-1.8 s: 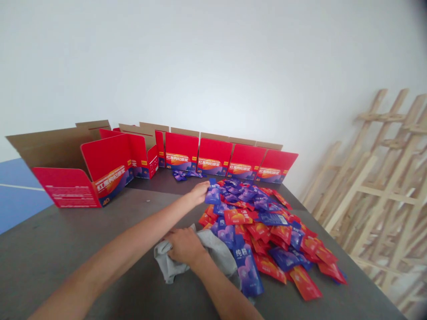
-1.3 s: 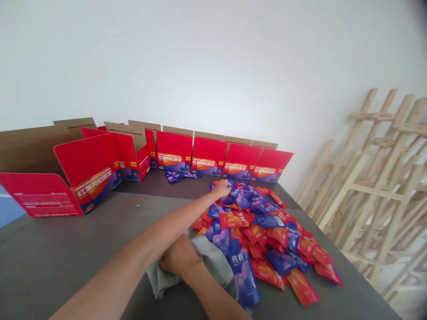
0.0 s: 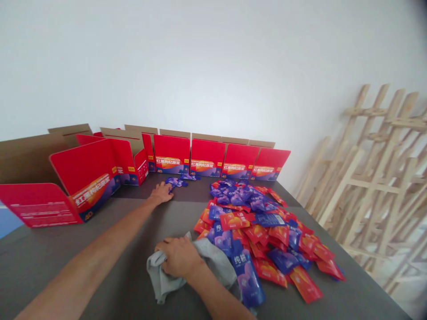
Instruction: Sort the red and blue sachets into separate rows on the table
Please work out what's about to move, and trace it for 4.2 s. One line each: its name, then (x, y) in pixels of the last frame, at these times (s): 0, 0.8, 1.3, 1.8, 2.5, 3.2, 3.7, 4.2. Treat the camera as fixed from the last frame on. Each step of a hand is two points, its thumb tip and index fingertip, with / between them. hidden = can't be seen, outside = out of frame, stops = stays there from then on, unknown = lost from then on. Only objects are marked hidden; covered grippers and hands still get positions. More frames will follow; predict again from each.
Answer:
grey cloth: (197, 262) (185, 253) (181, 259) (185, 251) (182, 258) (184, 262) (199, 258) hidden
blue sachet: (168, 187) (184, 222) (169, 225) (176, 225) (157, 226) (166, 226) (231, 194) (248, 195)
left hand: (173, 193)/(171, 188) (173, 227)/(178, 230) (167, 227)/(171, 231) (172, 230)/(177, 228) (168, 218)/(170, 211) (166, 216)/(180, 215) (229, 196)/(228, 188) (252, 202)/(250, 201)
right hand: (161, 262)/(156, 254) (180, 237)/(171, 230) (173, 243)/(166, 235) (180, 235)/(174, 228) (174, 243)/(164, 237) (168, 251)/(161, 245) (162, 258)/(158, 248) unknown

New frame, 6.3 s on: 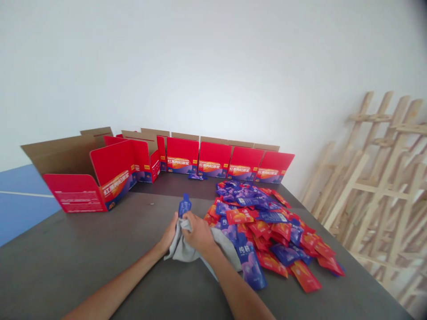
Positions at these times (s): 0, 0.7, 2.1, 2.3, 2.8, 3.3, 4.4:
grey cloth: (193, 246) (201, 241) (202, 242) (201, 245) (213, 245) (216, 249) (210, 248)
blue sachet: (184, 212) (178, 217) (193, 214) (185, 209) (227, 192) (248, 194) hidden
left hand: (181, 211)/(190, 217) (183, 210)/(183, 210) (191, 217)/(195, 215) (184, 206)/(190, 206) (226, 183)/(225, 186) (250, 194)/(247, 192) (200, 183)/(200, 179)
right hand: (187, 228)/(183, 221) (195, 220)/(193, 214) (199, 217)/(195, 211) (189, 226)/(184, 221) (180, 235)/(179, 230) (176, 233)/(171, 224) (175, 241)/(174, 229)

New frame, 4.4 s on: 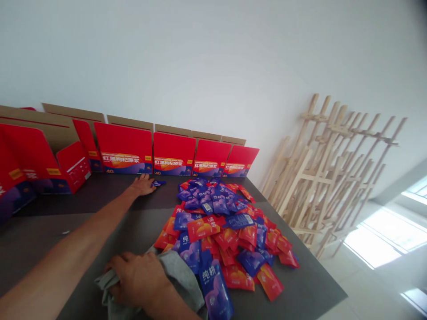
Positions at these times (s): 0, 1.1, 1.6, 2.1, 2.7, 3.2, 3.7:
grey cloth: (167, 277) (154, 276) (145, 287) (152, 282) (144, 290) (154, 280) (147, 284)
blue sachet: (155, 184) (133, 236) (114, 243) (129, 252) (109, 244) (126, 251) (126, 247)
left hand: (158, 186)/(158, 180) (125, 240)/(142, 239) (105, 239)/(135, 231) (133, 241)/(143, 231) (119, 230)/(118, 225) (132, 240)/(139, 232) (123, 236)/(143, 235)
right hand: (107, 289)/(107, 268) (141, 245)/(134, 239) (124, 266)/(116, 263) (146, 245)/(138, 237) (129, 270)/(114, 266) (141, 247)/(136, 241) (128, 264)/(119, 258)

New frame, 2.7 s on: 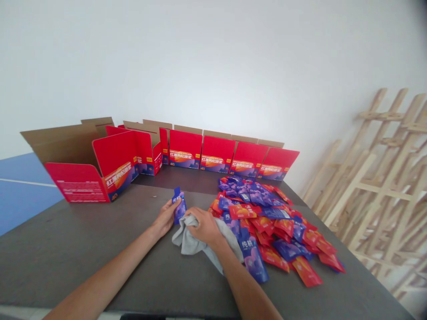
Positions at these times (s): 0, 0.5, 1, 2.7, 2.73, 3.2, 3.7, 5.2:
grey cloth: (200, 240) (207, 237) (202, 237) (226, 240) (226, 240) (223, 240) (217, 236) outside
blue sachet: (179, 206) (191, 211) (191, 208) (251, 190) (251, 190) (246, 190) hidden hidden
left hand: (183, 200)/(182, 197) (193, 206)/(196, 203) (188, 202)/(197, 206) (247, 191)/(244, 188) (246, 191)/(243, 188) (242, 190)/(239, 188) (207, 190)/(210, 190) (76, 247)/(78, 217)
right hand: (191, 224)/(183, 219) (197, 213)/(194, 208) (190, 222)/(185, 216) (168, 233)/(167, 227) (169, 233)/(167, 227) (177, 232)/(174, 226) (184, 222)/(183, 216) (159, 258)/(154, 247)

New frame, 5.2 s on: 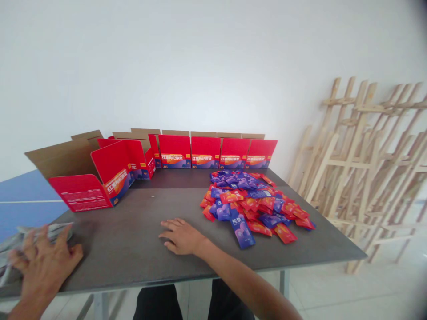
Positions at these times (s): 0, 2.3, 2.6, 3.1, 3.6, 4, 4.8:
grey cloth: (27, 246) outside stops
red sachet: (209, 213) (209, 213) (209, 213) (207, 222) (152, 234) (124, 244) (132, 245)
left hand: (90, 247)/(87, 222) (67, 235)/(58, 239) (177, 222)/(180, 224) (203, 217)/(200, 223) (139, 236)/(139, 244) (109, 248)/(108, 256) (139, 248)/(143, 229)
right hand: (165, 244)/(159, 237) (235, 228)/(235, 217) (235, 227)/(235, 218) (236, 227)/(235, 218) (236, 228)/(236, 218) (236, 227)/(236, 218) (225, 199)/(231, 193)

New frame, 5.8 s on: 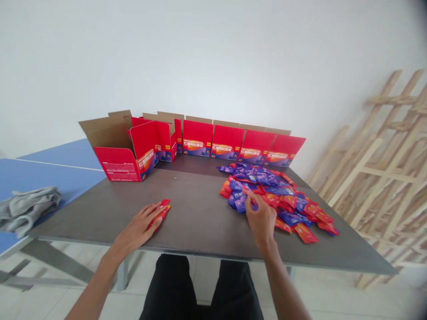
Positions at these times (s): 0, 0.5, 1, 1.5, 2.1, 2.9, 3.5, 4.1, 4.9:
red sachet: (159, 213) (143, 213) (142, 213) stops
red sachet: (252, 197) (197, 217) (161, 219) (152, 217) stops
red sachet: hidden hidden hidden hidden (271, 200) (281, 203) (205, 216) (163, 218) (162, 218)
left hand: (160, 218)/(167, 205) (144, 218)/(151, 205) (141, 219)/(149, 206) (142, 219)/(146, 207) (141, 218)/(144, 206) (142, 219)/(147, 207) (148, 229)/(154, 212) stops
right hand: (248, 198)/(244, 194) (190, 227)/(189, 218) (151, 232)/(159, 216) (159, 218)/(161, 215) (264, 199)/(263, 196) (278, 202)/(278, 201) (202, 228)/(197, 223) (152, 236)/(154, 228) (269, 203)/(269, 200)

